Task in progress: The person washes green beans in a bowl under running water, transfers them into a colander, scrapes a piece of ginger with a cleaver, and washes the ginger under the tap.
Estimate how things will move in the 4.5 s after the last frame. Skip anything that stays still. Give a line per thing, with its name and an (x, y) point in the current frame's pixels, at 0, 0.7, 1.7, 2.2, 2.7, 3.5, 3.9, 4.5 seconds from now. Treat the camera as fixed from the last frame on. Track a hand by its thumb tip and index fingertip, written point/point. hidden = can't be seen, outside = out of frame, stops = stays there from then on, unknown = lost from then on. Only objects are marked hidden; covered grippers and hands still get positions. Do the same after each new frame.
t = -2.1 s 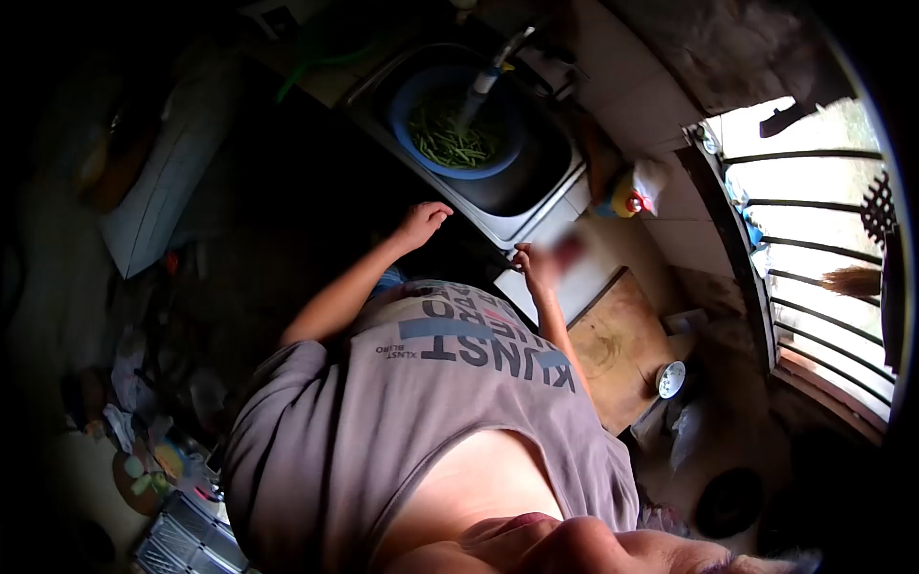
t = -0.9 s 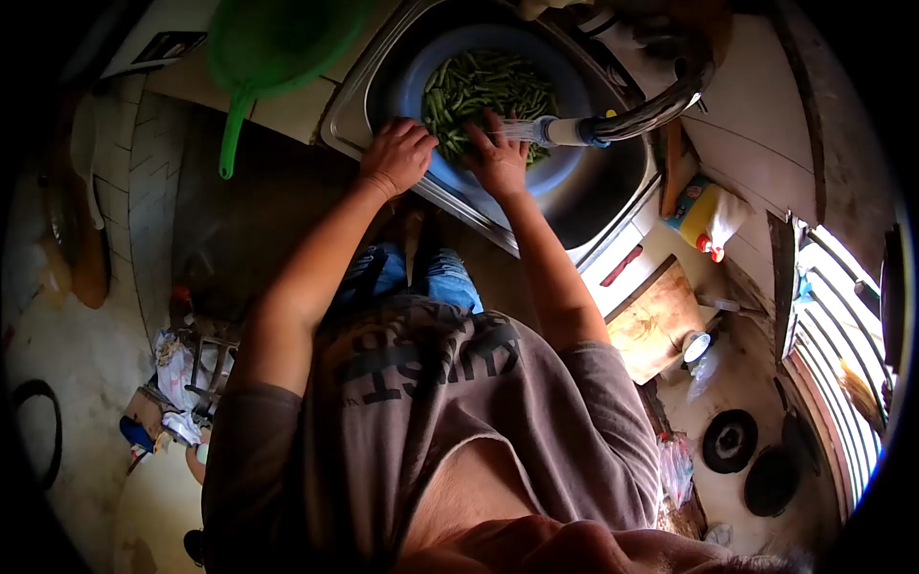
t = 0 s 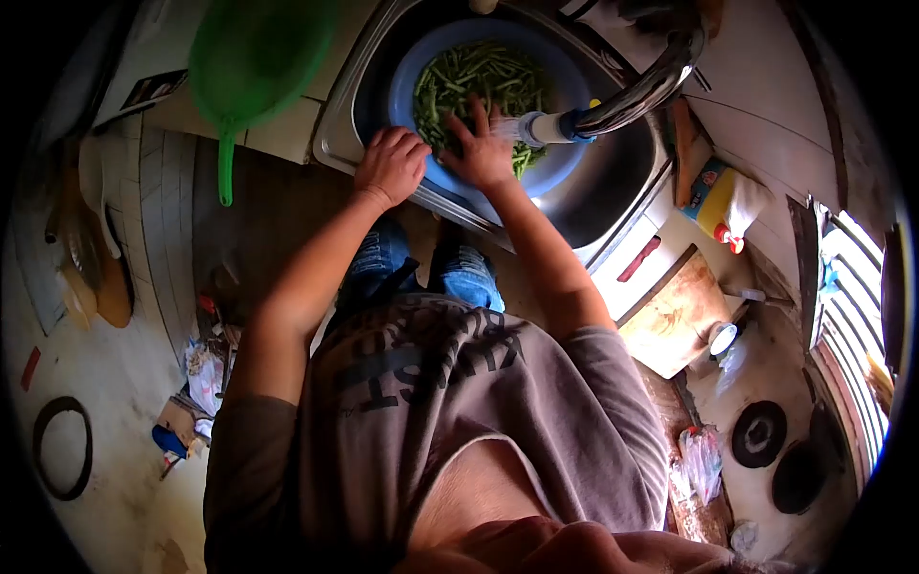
cut green beans: (481, 100) (480, 107) (488, 106) (490, 99) (486, 115) (488, 119) (496, 112) (493, 101)
left hand: (421, 158)/(426, 149) (424, 148)/(434, 122) (438, 90)/(429, 71) (443, 94)/(430, 72) (466, 72)/(464, 79) (481, 46)/(478, 40) (474, 122)/(479, 87) (439, 86)/(433, 71)
right hand: (446, 152)/(447, 118) (475, 105)/(493, 82) (458, 160)/(455, 126) (469, 162)/(463, 129) (523, 103)/(512, 101) (527, 75)/(529, 69) (509, 126)/(521, 101) (457, 124)/(458, 93)

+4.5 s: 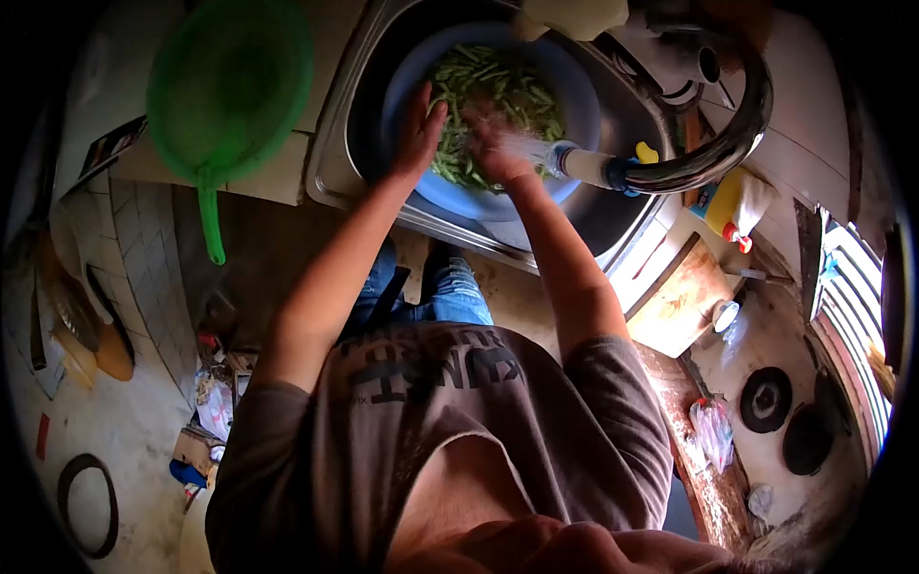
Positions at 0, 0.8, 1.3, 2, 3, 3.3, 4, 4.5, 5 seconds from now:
cut green beans: (491, 108) (500, 106) (492, 110) (490, 130) (492, 129) (510, 125) (489, 139) (487, 108) (491, 109)
left hand: (442, 104)/(429, 84) (441, 103)/(428, 83) (443, 107)/(428, 87) (473, 92)/(476, 101) (501, 67)/(489, 57) (519, 140)/(520, 104) (486, 100)/(476, 89) (446, 184)/(464, 171) (450, 177)/(460, 171)
right hand: (460, 141)/(459, 107) (452, 145)/(466, 109) (478, 178)/(475, 146) (529, 117)/(506, 117) (541, 95)/(521, 89) (512, 153)/(529, 103) (526, 122)/(516, 114) (484, 171)/(483, 130) (506, 166)/(501, 136)

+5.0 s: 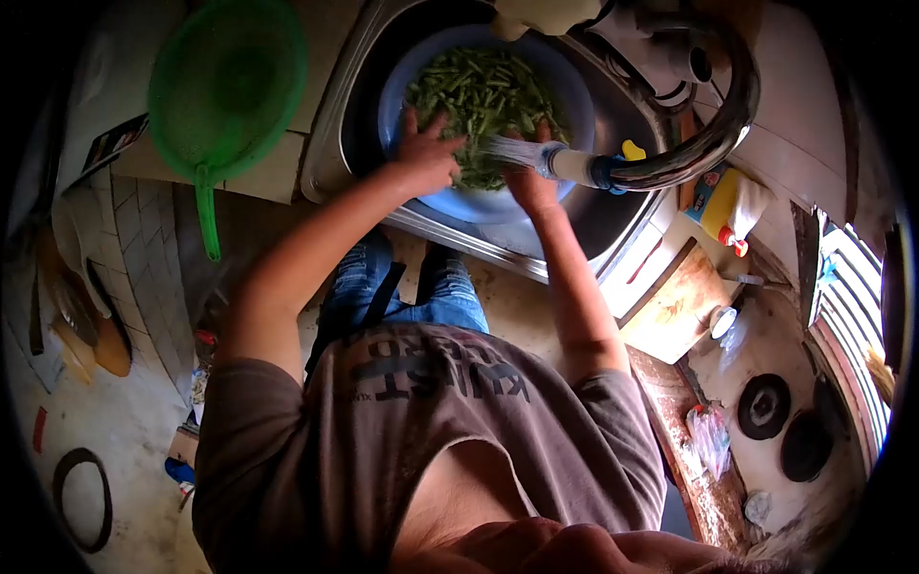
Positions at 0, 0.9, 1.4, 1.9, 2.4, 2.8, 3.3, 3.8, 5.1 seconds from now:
cut green beans: (485, 112) (487, 124) (482, 110) (483, 131) (483, 110) (487, 129) (494, 133) (490, 123) (484, 112)
left hand: (444, 178)/(454, 173) (462, 111)/(464, 98) (450, 173)/(458, 162) (460, 111)/(459, 96) (448, 166)/(463, 150) (456, 110)/(451, 72) (502, 99)/(493, 79) (456, 122)/(431, 80) (439, 184)/(449, 180)
right hand: (500, 168)/(495, 139) (529, 117)/(538, 92) (482, 173)/(478, 142) (524, 105)/(524, 90) (482, 153)/(483, 127) (528, 141)/(541, 109) (534, 108)/(532, 98) (527, 150)/(550, 124) (505, 177)/(495, 148)

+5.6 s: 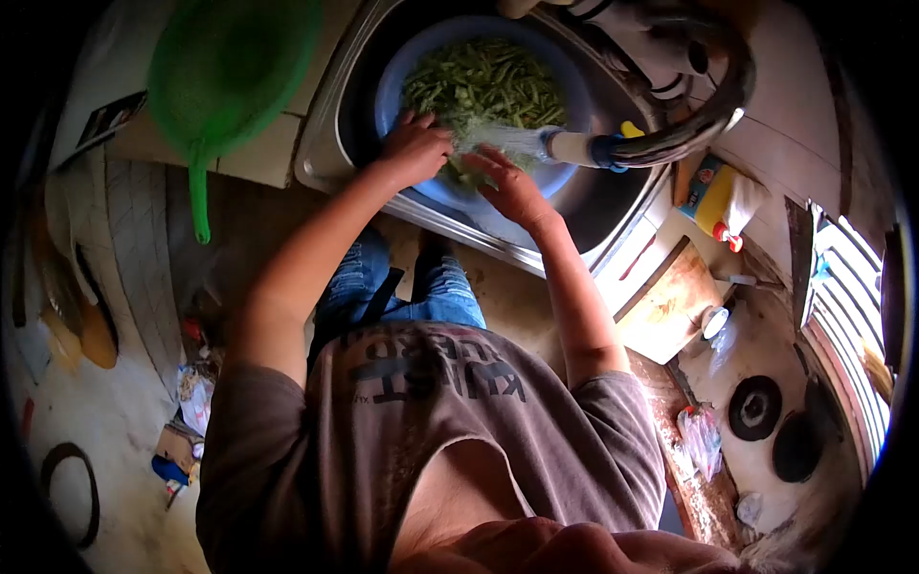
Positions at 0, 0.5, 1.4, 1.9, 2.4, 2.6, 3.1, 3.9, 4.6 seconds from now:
cut green beans: (482, 98) (486, 107) (481, 107) (483, 99) (475, 108) (480, 109) (485, 112) (504, 118) (494, 116)
left hand: (439, 159)/(445, 151) (446, 157)/(450, 142) (454, 146)/(462, 131) (441, 166)/(444, 157) (456, 157)/(468, 146) (453, 143)/(461, 125) (467, 109)/(474, 87) (506, 122)/(516, 83) (490, 113)/(477, 82)
right hand: (486, 181)/(475, 153) (698, 113)/(727, 98) (495, 134)/(498, 103) (482, 161)/(474, 133) (468, 106)/(467, 79) (485, 119)/(482, 95) (529, 113)/(535, 87) (522, 114)/(552, 81) (514, 127)/(543, 99)

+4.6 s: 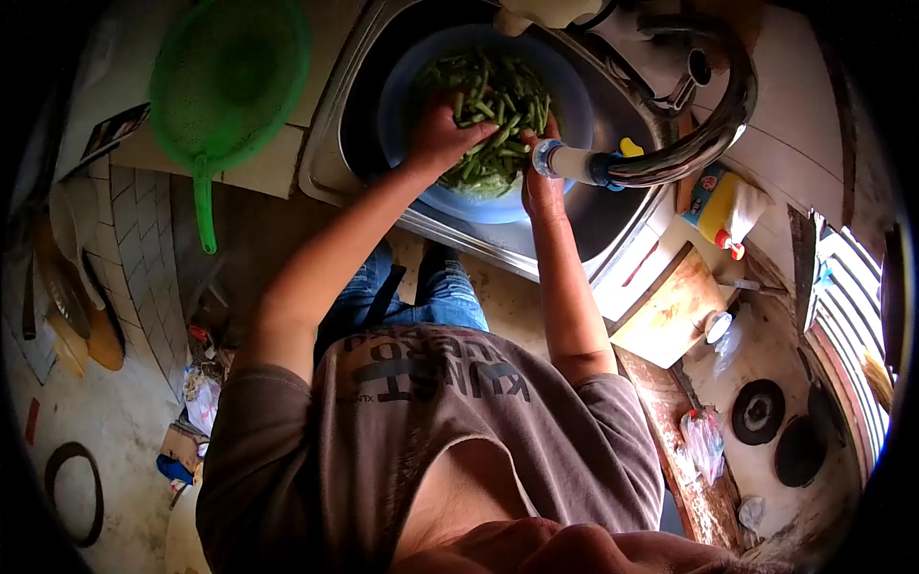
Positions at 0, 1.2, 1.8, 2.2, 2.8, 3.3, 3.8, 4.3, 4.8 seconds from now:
cut green beans: (495, 126) (485, 109) (487, 109) (482, 112) (478, 117) (481, 128) (507, 137) (482, 138) (493, 142)
left hand: (492, 124)/(479, 93) (440, 185)/(448, 184) (439, 189)/(455, 182) (447, 150)/(456, 150) (439, 182)/(451, 171) (479, 79)/(468, 59) (499, 134)/(515, 108) (476, 107)/(464, 101) (501, 156)/(506, 121)
right hand: (515, 138)/(545, 109) (487, 183)/(469, 167) (472, 174)/(467, 149) (499, 148)/(485, 130) (476, 166)/(475, 137) (534, 104)/(552, 86) (519, 146)/(540, 117) (509, 133)/(513, 128) (514, 149)/(533, 106)

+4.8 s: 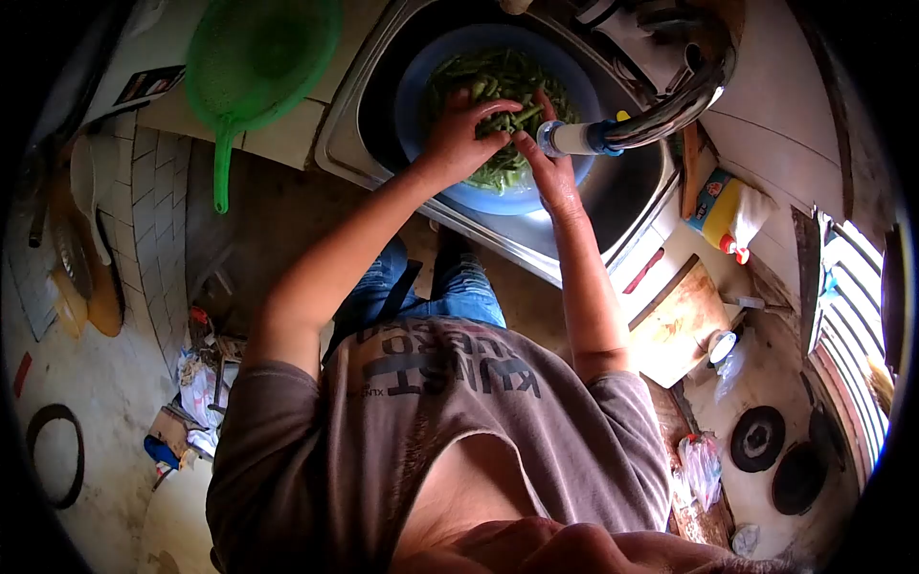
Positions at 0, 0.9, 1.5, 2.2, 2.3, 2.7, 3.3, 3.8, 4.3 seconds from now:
cut green beans: (500, 122) (475, 76) (475, 76) (475, 76) (475, 76) (475, 76) (475, 76) (475, 76) (490, 135)
handful of green beans: hidden (518, 112) (500, 127) (500, 130) (494, 123) (314, 38) (265, 49) stops
left hand: (508, 139)/(514, 106) (511, 101)/(504, 83) (495, 110)/(492, 92) (507, 136)/(502, 107) (491, 134)/(487, 103) (253, 56)/(233, 21) (233, 44)/(232, 11) (429, 113)/(447, 95) (493, 94)/(497, 77)
right hand: (520, 132)/(541, 96) (525, 108)/(538, 98) (513, 118)/(520, 107) (520, 144)/(516, 117) (506, 144)/(502, 112) (293, 49)/(314, 18) (226, 71)/(237, 22) (495, 126)/(490, 113) (532, 98)/(532, 80)

